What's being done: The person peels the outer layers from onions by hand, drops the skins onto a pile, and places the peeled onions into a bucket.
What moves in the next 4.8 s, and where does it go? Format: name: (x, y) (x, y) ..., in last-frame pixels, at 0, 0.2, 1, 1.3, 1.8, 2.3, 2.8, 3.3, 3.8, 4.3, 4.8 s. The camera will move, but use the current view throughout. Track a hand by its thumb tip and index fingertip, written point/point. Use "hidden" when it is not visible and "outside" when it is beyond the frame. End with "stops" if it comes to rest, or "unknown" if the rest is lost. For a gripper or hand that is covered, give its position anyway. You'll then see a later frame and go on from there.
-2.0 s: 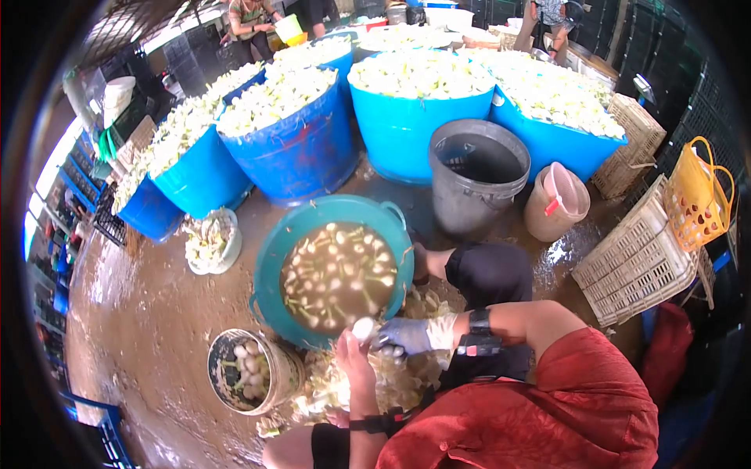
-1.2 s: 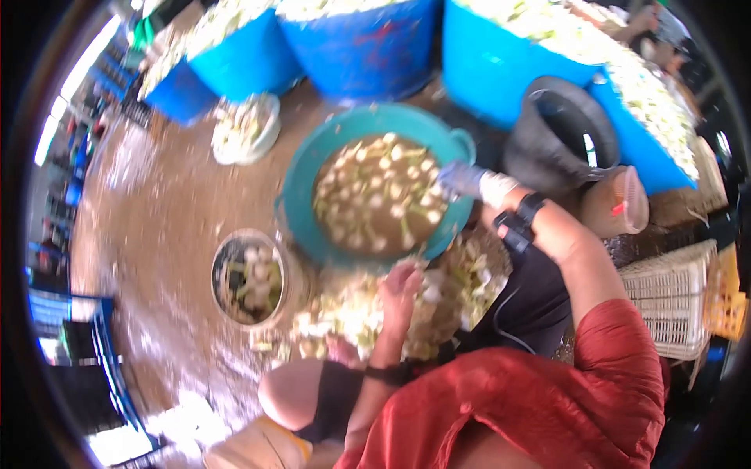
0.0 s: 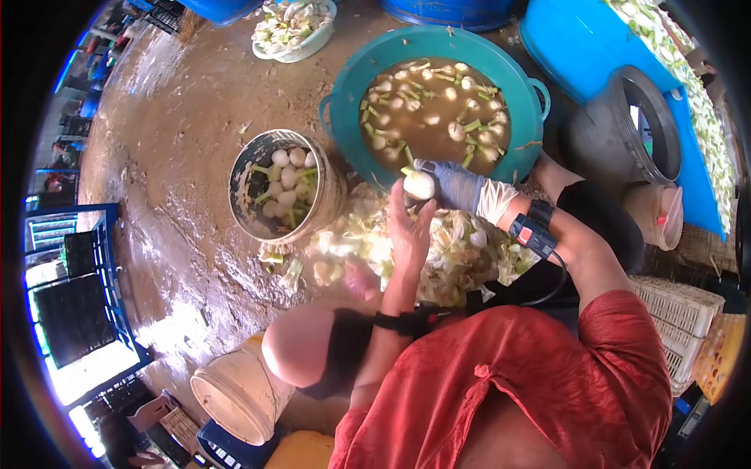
white onion with green stem: (419, 185) (414, 200) (428, 218) (429, 222) (432, 223) (444, 238) (445, 237) (451, 230) (457, 230) (453, 230) (450, 229)
left hand: (430, 202)/(402, 181) (432, 211)/(404, 192) (437, 232)/(415, 206) (440, 228)/(421, 210) (441, 237)/(428, 216) (430, 242)/(438, 220) (450, 241)/(451, 220) (453, 246)/(450, 222) (462, 243)/(457, 219) (458, 238)/(452, 228) (447, 237)/(442, 212)
right hand: (412, 172)/(409, 179) (425, 199)/(422, 188) (443, 201)/(441, 196) (446, 216)/(445, 205) (454, 196)/(451, 193) (468, 226)/(466, 194) (457, 240)/(458, 229) (468, 232)/(461, 227) (469, 246)/(468, 236) (461, 238)/(466, 231) (459, 231)/(462, 219)

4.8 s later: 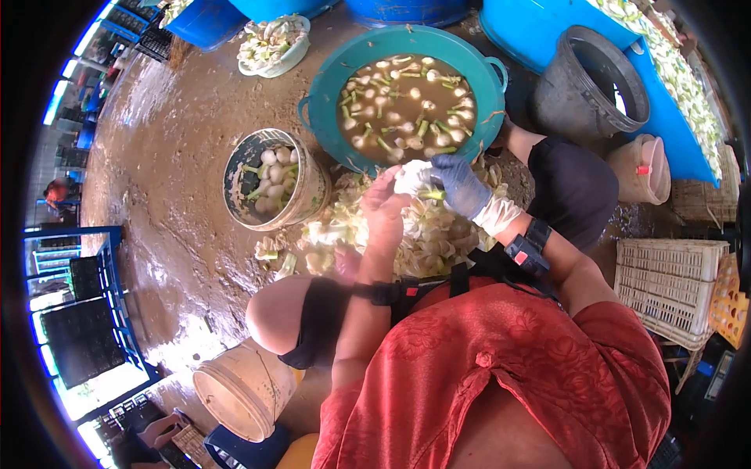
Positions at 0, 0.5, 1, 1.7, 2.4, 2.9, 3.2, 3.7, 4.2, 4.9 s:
white onion with green stem: (410, 182) (406, 198) (396, 191) (303, 183) hidden hidden hidden hidden hidden hidden
white onion with green stem: hidden hidden hidden hidden (390, 150) (360, 164) (364, 171) (371, 175) (366, 177) (398, 186)
left hand: (404, 185)/(400, 168) (410, 196)/(411, 173) (396, 187)/(399, 185) (294, 183)/(308, 170) (354, 166)/(359, 166) (365, 168)/(353, 158) (374, 175)/(355, 166) (378, 179)/(359, 170) (349, 176)/(361, 165) (406, 184)/(403, 173)
right hand: (419, 184)/(422, 174) (441, 156)/(444, 154) (406, 204)/(405, 180) (462, 207)/(467, 196) (396, 156)/(394, 149) (377, 168)/(372, 147) (381, 165)/(384, 160) (390, 165)/(395, 164) (452, 182)/(459, 176) (415, 189)/(414, 185)

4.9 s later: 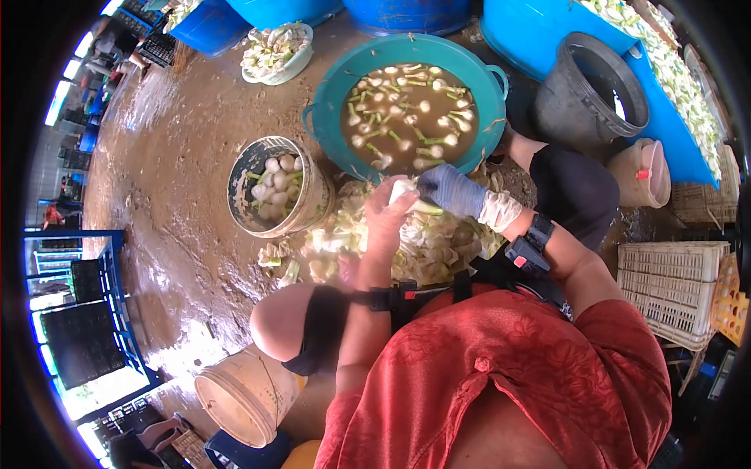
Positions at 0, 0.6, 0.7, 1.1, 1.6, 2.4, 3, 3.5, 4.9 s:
white onion with green stem: (404, 193) (420, 190) (415, 205) (437, 180) outside hidden hidden hidden hidden
white onion with green stem: hidden hidden hidden hidden hidden hidden (381, 116) (372, 167) (399, 184)
left hand: (412, 191)/(409, 180) (423, 193)/(427, 186) (406, 201)/(426, 183) (441, 175)/(438, 171) (457, 150)/(455, 150) (433, 168)/(431, 171) (375, 159)/(381, 159) (376, 174)/(357, 158) (381, 178)/(403, 177)
right hand: (420, 196)/(418, 193) (446, 206)/(436, 185) (479, 167)/(468, 154) (471, 188)/(467, 184) (564, 12)/(559, 10) (459, 83)/(466, 82) (401, 123)/(394, 116) (390, 166)/(393, 157) (412, 185)/(422, 181)

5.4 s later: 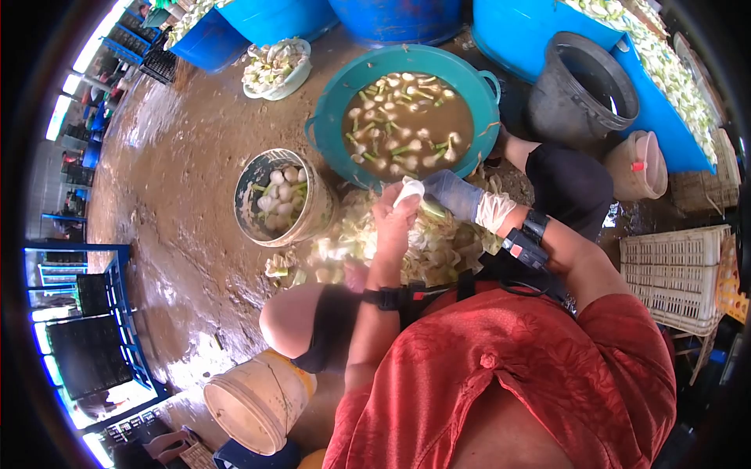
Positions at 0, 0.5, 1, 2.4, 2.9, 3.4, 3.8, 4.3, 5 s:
white onion with green stem: (411, 193) (411, 194) (423, 199) (413, 169) (536, 11) hidden hidden hidden hidden
white onion with green stem: hidden hidden hidden hidden hidden hidden hidden (388, 140) (380, 186)
left hand: (410, 195)/(410, 185) (413, 187)/(413, 187) (432, 203)/(419, 181) (424, 172)/(405, 158) (468, 182)/(461, 173) (461, 178)/(455, 175) (438, 190)/(430, 186) (389, 181)/(379, 179) (386, 191)/(379, 183)
right hand: (422, 197)/(421, 193) (428, 196)/(430, 187) (434, 196)/(433, 190) (450, 186)/(448, 201) (543, 23)/(536, 23) (469, 97)/(461, 102) (437, 115)/(438, 108) (383, 133)/(386, 144) (395, 184)/(399, 181)

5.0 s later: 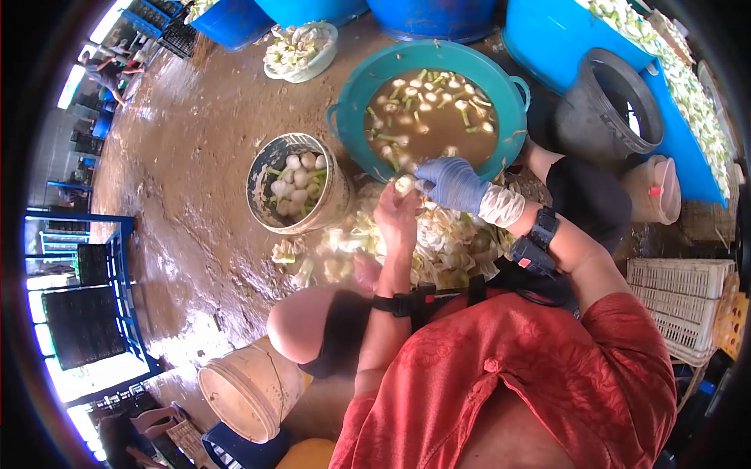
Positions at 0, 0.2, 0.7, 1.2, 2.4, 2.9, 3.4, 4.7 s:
white onion with green stem: (406, 185) (412, 192) (424, 199) (419, 200) (379, 196) hidden hidden hidden
white onion with green stem: hidden hidden hidden hidden hidden hidden (390, 154) (414, 189)
left hand: (411, 190)/(404, 181) (415, 196)/(410, 187) (422, 204)/(427, 189) (422, 195)/(428, 192) (360, 194)/(379, 184) (376, 179)/(387, 178) (374, 174)/(380, 173) (416, 193)/(408, 179)
right hand: (422, 184)/(426, 182) (429, 188)/(436, 188) (455, 177)/(461, 174) (436, 202)/(432, 193) (493, 197)/(494, 192) (427, 138)/(442, 139) (398, 165)/(387, 142) (442, 175)/(445, 174)

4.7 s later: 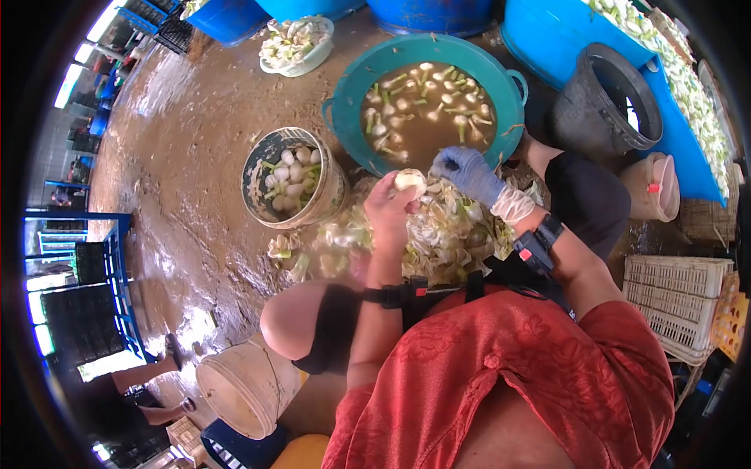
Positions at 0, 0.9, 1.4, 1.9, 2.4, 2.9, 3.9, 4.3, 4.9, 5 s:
white onion with green stem: (410, 183) (411, 184) (408, 187) (419, 193) (435, 203) (431, 202) (419, 193) (412, 195) (280, 165) (280, 165)
left hand: (412, 186)/(404, 172) (414, 190)/(401, 176) (399, 192)/(402, 173) (423, 188)/(428, 190) (446, 209)/(443, 188) (423, 188)/(426, 195) (429, 194)/(419, 177) (383, 189)/(408, 177) (349, 177)/(366, 174) (356, 178)/(370, 174)
right hand: (438, 168)/(441, 167) (428, 182)/(432, 177) (463, 180)/(468, 177) (434, 196)/(432, 187) (449, 202)/(451, 199) (444, 191)/(440, 185) (438, 203)/(435, 192) (454, 175)/(438, 172) (433, 153)/(417, 140) (412, 156)/(409, 133)

